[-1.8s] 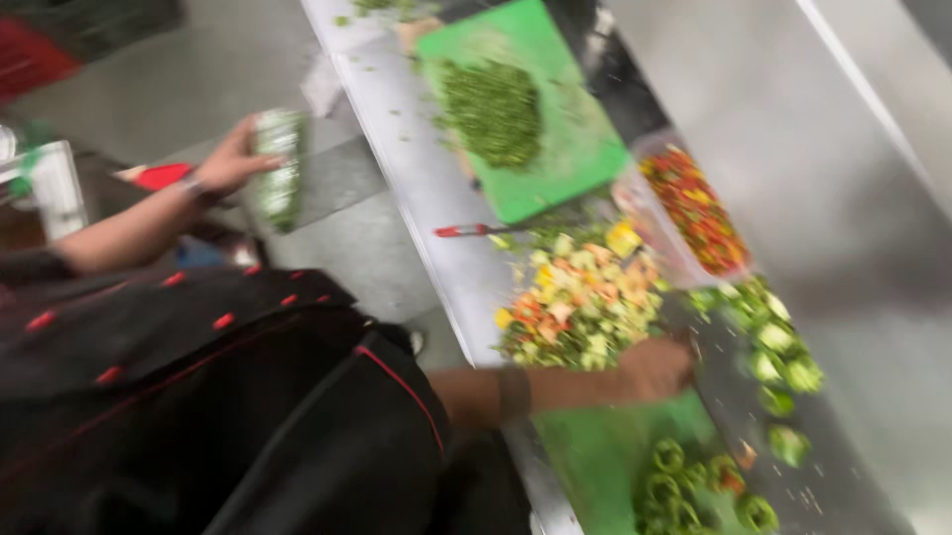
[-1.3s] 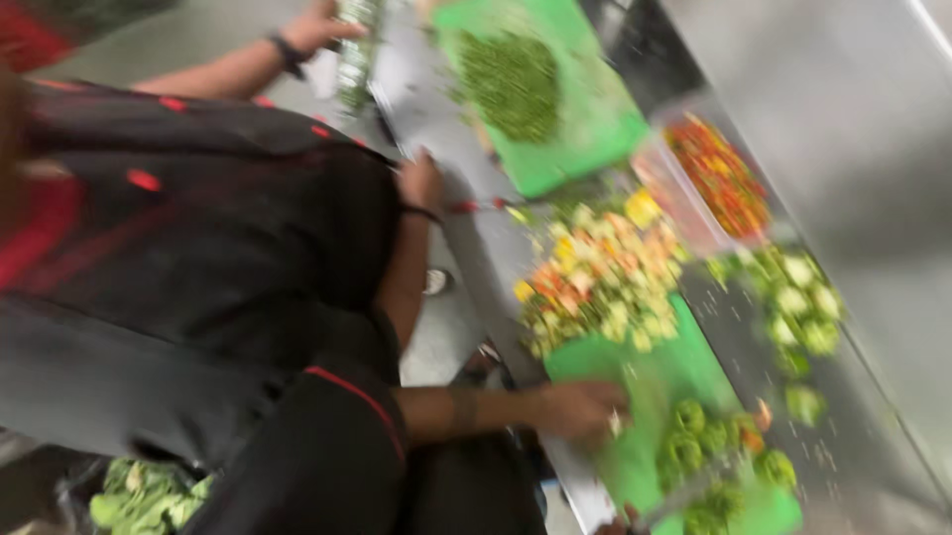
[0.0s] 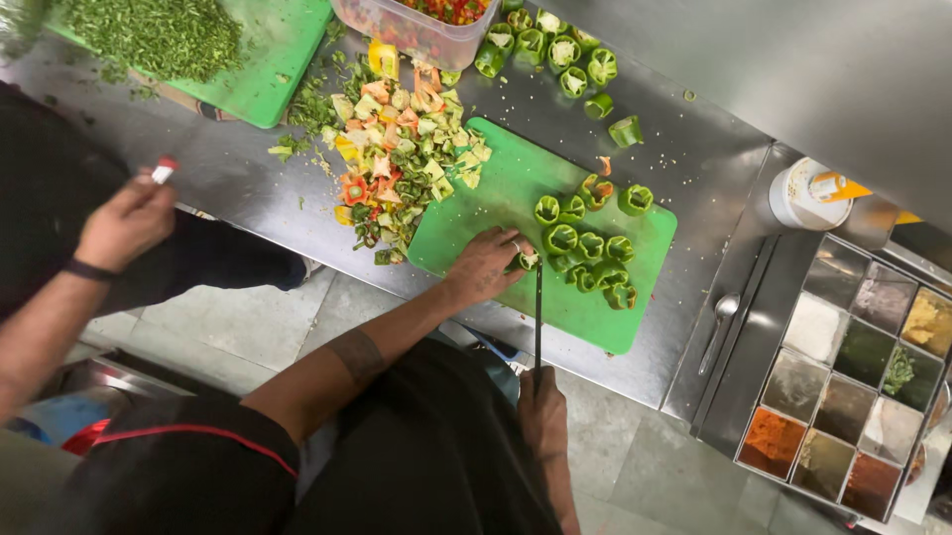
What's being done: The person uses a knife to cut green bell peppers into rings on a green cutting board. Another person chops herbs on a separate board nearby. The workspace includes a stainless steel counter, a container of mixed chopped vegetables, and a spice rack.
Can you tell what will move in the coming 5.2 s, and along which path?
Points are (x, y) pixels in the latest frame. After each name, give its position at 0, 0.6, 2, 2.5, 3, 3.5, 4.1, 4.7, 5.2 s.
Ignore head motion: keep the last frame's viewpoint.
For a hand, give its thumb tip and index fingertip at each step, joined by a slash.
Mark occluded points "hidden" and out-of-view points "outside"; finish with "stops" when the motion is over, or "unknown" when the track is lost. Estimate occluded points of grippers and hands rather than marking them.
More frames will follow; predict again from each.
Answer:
long black-handled knife: (538, 336) (530, 331) (534, 311) (529, 304) (527, 300) (525, 294) (522, 287) (512, 287) (507, 296)
green pepper section: (525, 259) (525, 255) (529, 227) (518, 234) (518, 232) (517, 228) (515, 231) (500, 235) (499, 239)
left hand: (521, 274)/(526, 251) (522, 269)/(524, 248) (525, 238)/(532, 214) (511, 244)/(524, 226) (518, 244)/(522, 222) (513, 240)/(525, 219) (510, 243)/(523, 223) (486, 229)/(492, 220) (481, 229)/(482, 223)
right hand: (527, 370)/(531, 373) (514, 368)/(522, 375) (518, 353)/(522, 358) (515, 342)/(518, 351) (513, 333)/(518, 342) (512, 324)/(512, 337) (509, 311)/(504, 322) (500, 310)/(492, 319) (507, 313)/(491, 332)

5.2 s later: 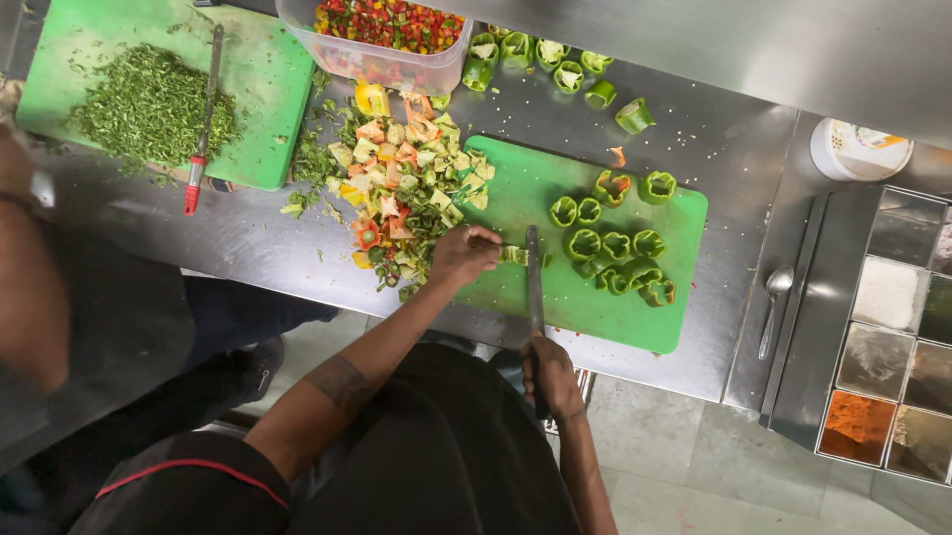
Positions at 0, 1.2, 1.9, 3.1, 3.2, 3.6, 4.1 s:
long black-handled knife: (535, 315) (530, 306) (526, 282) (514, 274) (506, 269) (479, 235) (553, 196)
green pepper section: (518, 256) (522, 258) (515, 227) (520, 233) (515, 236) (477, 251) (518, 226)
left hand: (498, 249)/(498, 242) (499, 256)/(497, 250) (495, 252)/(490, 249) (493, 250)/(483, 248) (490, 252)/(473, 246) (469, 258)/(446, 248) (511, 259)/(512, 261)
right hand: (539, 333)/(526, 354) (533, 322)/(522, 345) (526, 298)/(520, 325) (519, 283)/(509, 312) (512, 277)/(504, 307) (488, 265)/(500, 279) (526, 241)/(537, 229)

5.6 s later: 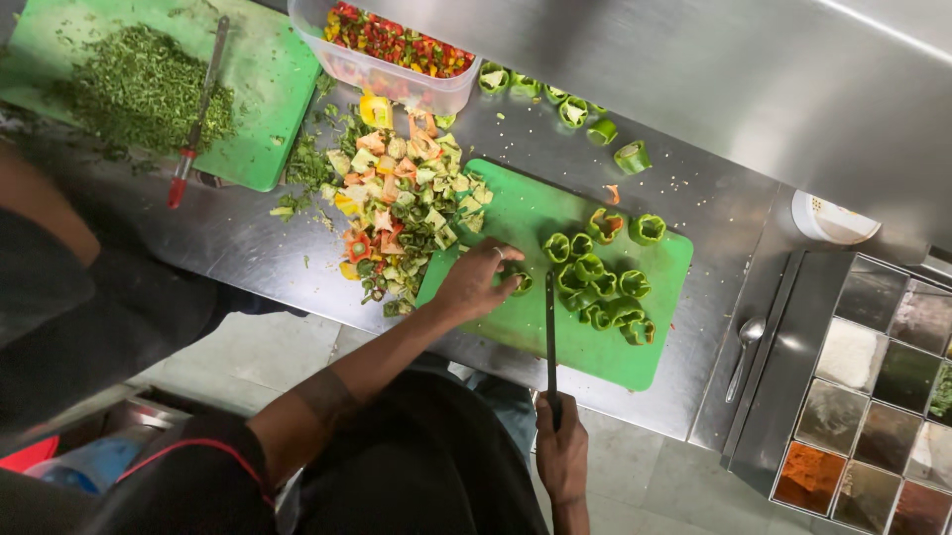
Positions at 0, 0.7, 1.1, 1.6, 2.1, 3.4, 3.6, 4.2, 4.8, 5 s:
long black-handled knife: (552, 357) (534, 355) (538, 356) (539, 347) (535, 331) (529, 326) (525, 325) (516, 322) (514, 315) (510, 313)
left hand: (518, 283)/(519, 259) (513, 276)/(518, 252) (521, 272)/(521, 254) (515, 269)/(517, 254) (513, 277)/(527, 259) (510, 274)/(510, 255) (508, 274)/(507, 257) (494, 274)/(492, 256) stops
right hand: (543, 398)/(544, 398) (529, 404)/(532, 398) (532, 402)/(535, 400) (533, 396)/(539, 395) (529, 367)/(534, 370) (522, 360)/(519, 372) (520, 359)/(519, 366) (510, 353)/(505, 364) (506, 346)/(506, 348) (507, 347)/(503, 361)

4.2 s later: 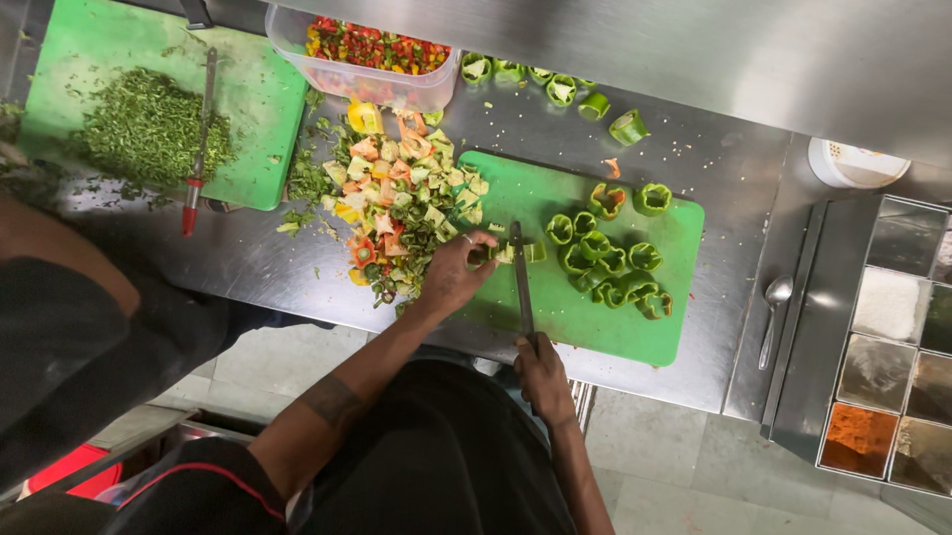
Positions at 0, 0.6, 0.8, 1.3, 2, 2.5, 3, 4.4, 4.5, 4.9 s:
long black-handled knife: (525, 309) (523, 302) (520, 301) (514, 329) (511, 321) (506, 309) (540, 289) (655, 365) (655, 372) (609, 353)
green pepper section: (509, 254) (508, 252) (509, 252) (514, 242) (514, 237) (527, 251) (564, 268) hidden hidden hidden
green pepper section: (628, 128) (628, 128) (628, 128) (628, 128) (628, 128) (628, 128) (628, 128) (633, 124) (625, 118) (523, 264)
left hand: (497, 263)/(494, 246) (497, 262)/(492, 246) (496, 262)/(492, 246) (486, 254)/(482, 244) (485, 253)/(477, 242) (496, 263)/(486, 252) (550, 274)/(538, 270) (632, 133)/(649, 106) (621, 116)/(624, 99) (532, 261)/(530, 243)
right hand: (522, 340)/(519, 352) (518, 334)/(519, 337) (520, 335)/(518, 350) (516, 347)/(501, 359) (521, 331)/(500, 350) (517, 320)/(496, 336) (536, 339)/(528, 336) (636, 417)/(627, 411) (636, 424)/(628, 419) (605, 399)/(605, 408)

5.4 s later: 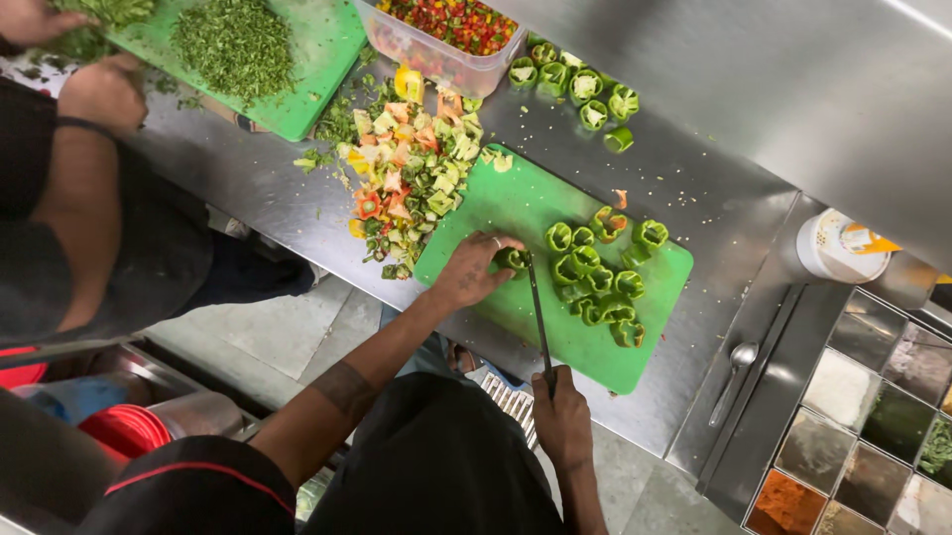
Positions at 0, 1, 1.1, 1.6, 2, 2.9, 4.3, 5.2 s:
long black-handled knife: (541, 333) (544, 337) (543, 336) (540, 336) (547, 334) (524, 349) (513, 352) (514, 349)
green pepper section: (510, 260) (516, 247) (516, 245) (517, 271) (520, 269) (499, 274) (501, 273) (510, 280)
left hand: (511, 274)/(520, 246) (520, 261)/(522, 230) (518, 263)/(524, 226) (522, 287)/(524, 258) (520, 288)/(523, 260) (493, 285)/(497, 266) (485, 284)/(485, 270) (490, 289)/(490, 284)
right hand: (539, 376)/(547, 384) (539, 380)/(545, 388) (538, 377)/(543, 389) (536, 380)/(543, 387) (542, 383)/(549, 390) (519, 377)/(522, 393) (511, 370)/(503, 386) (515, 361)/(501, 381)

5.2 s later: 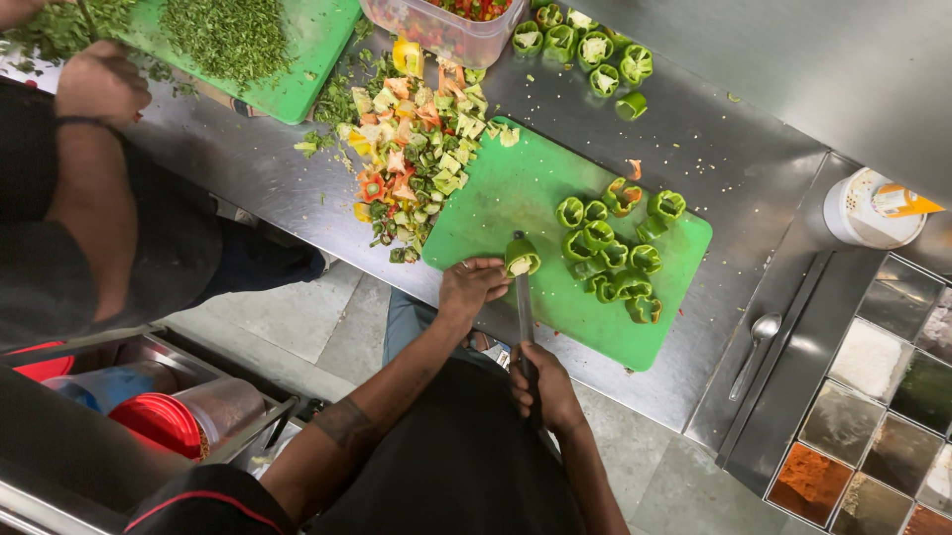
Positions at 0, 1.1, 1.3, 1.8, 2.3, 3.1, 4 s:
long black-handled knife: (527, 330) (509, 312) (546, 318) (558, 332) (545, 321) (646, 388) (635, 406)
green pepper section: (521, 259) (524, 255) (520, 250) (482, 209) (459, 207) (620, 219) hidden
green pepper section: (559, 45) (559, 45) (559, 45) (559, 45) (559, 45) (559, 45) (567, 157)
left hand: (501, 270)/(501, 264) (510, 270)/(498, 248) (529, 257)/(521, 233) (469, 203)/(475, 220) (452, 199)/(451, 202) (651, 245)/(629, 223) (556, 136)/(576, 156)
right hand: (529, 341)/(515, 362) (523, 327)/(508, 354) (556, 339)/(538, 363) (561, 353)/(541, 372) (544, 342)/(532, 359) (634, 407)/(609, 412) (618, 428)/(598, 434)

